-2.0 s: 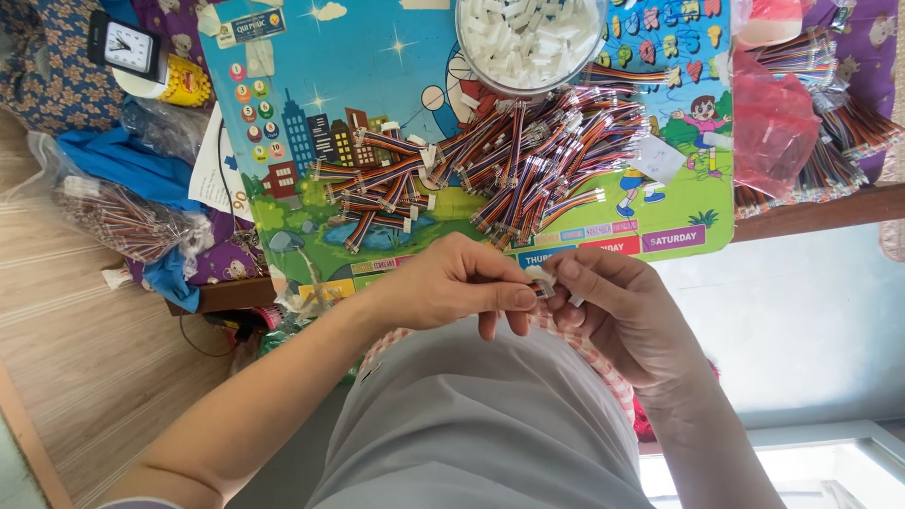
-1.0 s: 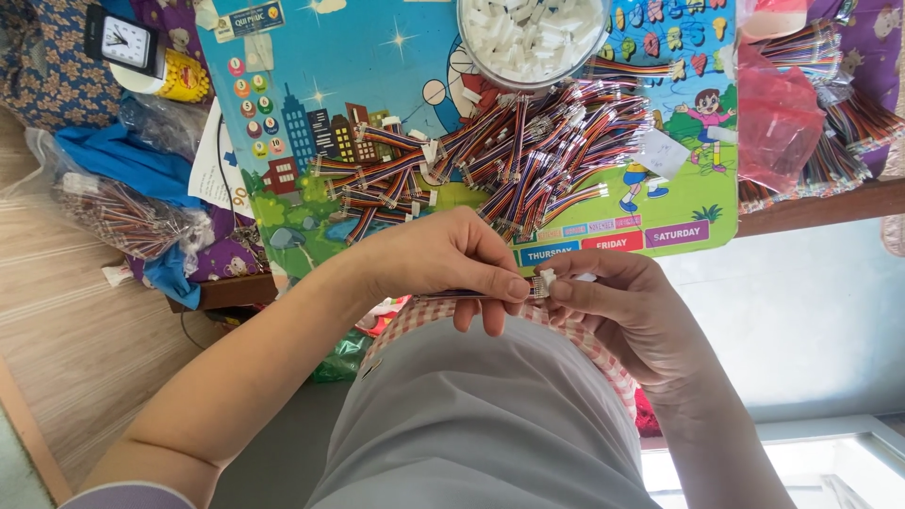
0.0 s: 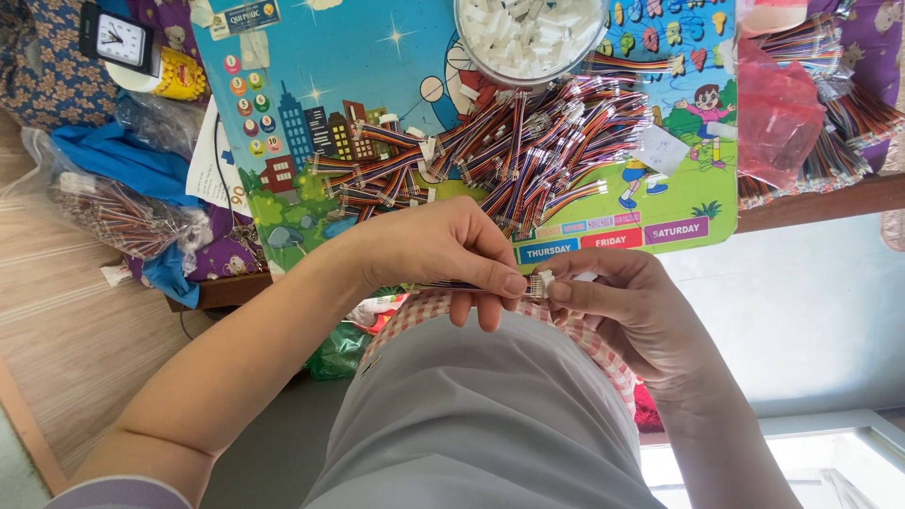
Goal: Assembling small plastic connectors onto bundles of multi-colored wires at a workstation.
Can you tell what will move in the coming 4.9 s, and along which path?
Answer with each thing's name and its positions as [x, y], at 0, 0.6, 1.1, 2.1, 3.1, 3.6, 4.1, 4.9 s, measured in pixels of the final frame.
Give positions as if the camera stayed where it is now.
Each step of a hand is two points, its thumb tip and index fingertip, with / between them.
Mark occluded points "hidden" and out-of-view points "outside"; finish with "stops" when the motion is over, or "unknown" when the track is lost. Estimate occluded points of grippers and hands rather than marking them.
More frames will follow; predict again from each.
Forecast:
multi-colored ribbon wire: [467, 287] [474, 284] [485, 274] [501, 268] [498, 256] [491, 256] [490, 247] [477, 246]
small white plastic connector: [540, 286] [538, 282] [537, 275] [549, 266] [542, 258] [534, 259] [536, 252] [519, 246]
left hand: [520, 291]/[520, 304] [518, 289]/[526, 299] [520, 282]/[522, 301] [527, 269]/[532, 293] [521, 261]/[513, 268] [512, 262]/[510, 270] [514, 252]/[521, 260] [503, 261]/[497, 261]
right hand: [555, 294]/[545, 272] [549, 294]/[540, 276] [535, 288]/[541, 271] [539, 279]/[546, 259] [538, 270]/[543, 255] [533, 270]/[538, 255] [528, 261]/[537, 245] [519, 255]/[522, 243]

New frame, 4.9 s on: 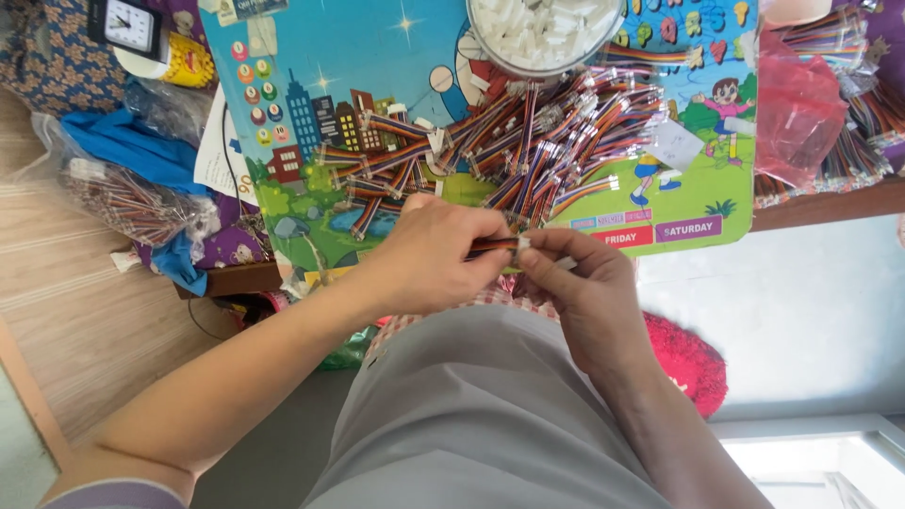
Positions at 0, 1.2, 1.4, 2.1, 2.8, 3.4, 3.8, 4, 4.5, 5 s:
multi-colored ribbon wire: [481, 246] [383, 205] stops
small white plastic connector: [523, 246] [423, 182] stops
multi-colored ribbon wire: hidden [530, 159] [527, 156] [539, 164] [515, 194] [524, 279] [512, 281] [517, 274] [510, 249] [502, 270]
small white plastic connector: hidden hidden hidden hidden hidden hidden hidden hidden [577, 241] [559, 275]
left hand: [507, 261]/[500, 260] [532, 207]/[543, 199] [540, 204]/[554, 184] [561, 216]/[577, 206] [537, 198]/[553, 194] [562, 268]/[570, 272] [563, 263]/[557, 274] [566, 261]/[561, 274] [539, 233]/[550, 240] [540, 292]/[552, 295]
right hand: [523, 255]/[526, 243] [525, 198]/[517, 209] [521, 191]/[511, 204] [544, 230]/[535, 241] [523, 251]/[529, 276] [532, 226]/[529, 224] [557, 205]/[552, 211] [533, 207]/[525, 215] [590, 231]/[554, 194] [547, 277]/[536, 241]

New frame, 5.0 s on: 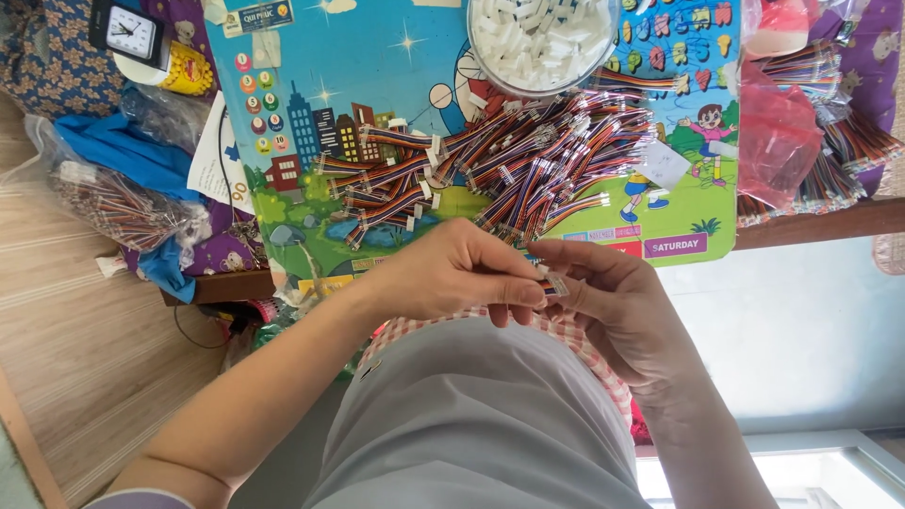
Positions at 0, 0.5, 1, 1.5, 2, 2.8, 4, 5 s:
multi-colored ribbon wire: [502, 276] [476, 290] [478, 286] [496, 268] [503, 247] [395, 175] [387, 173] [387, 173]
small white plastic connector: [556, 283] [549, 282] [546, 277] [549, 265] [551, 251] hidden [428, 171] [428, 171]
multi-colored ribbon wire: hidden hidden hidden hidden hidden hidden [524, 208] [524, 283]
left hand: [538, 298]/[550, 301] [521, 294]/[529, 298] [522, 292]/[532, 297] [531, 272]/[538, 292] [534, 260]/[531, 288] [464, 190]/[454, 176] [511, 220]/[512, 229] [542, 284]/[528, 302]
right hand: [544, 284]/[534, 249] [560, 292]/[544, 263] [557, 285]/[546, 262] [541, 277]/[546, 254] [542, 258]/[546, 240] [625, 221]/[617, 214] [541, 225]/[518, 236] [555, 228]/[532, 247]

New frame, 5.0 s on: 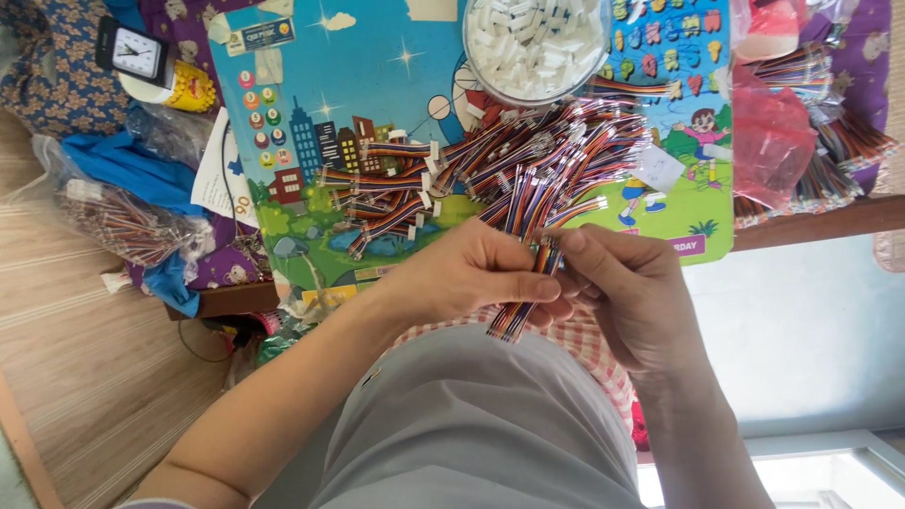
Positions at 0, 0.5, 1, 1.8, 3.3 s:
multi-colored ribbon wire: [525, 290] [521, 264] [497, 290] [480, 306] [488, 286]
small white plastic connector: hidden [571, 263] [550, 274] [547, 296] [544, 281]
left hand: [542, 290]/[529, 308] [548, 252]/[558, 262] [529, 305]/[538, 317] [522, 309]/[529, 318] [522, 293]/[531, 306]
right hand: [553, 235]/[531, 254] [579, 235]/[557, 191] [559, 288]/[542, 255] [557, 304]/[539, 281] [548, 291]/[547, 272]

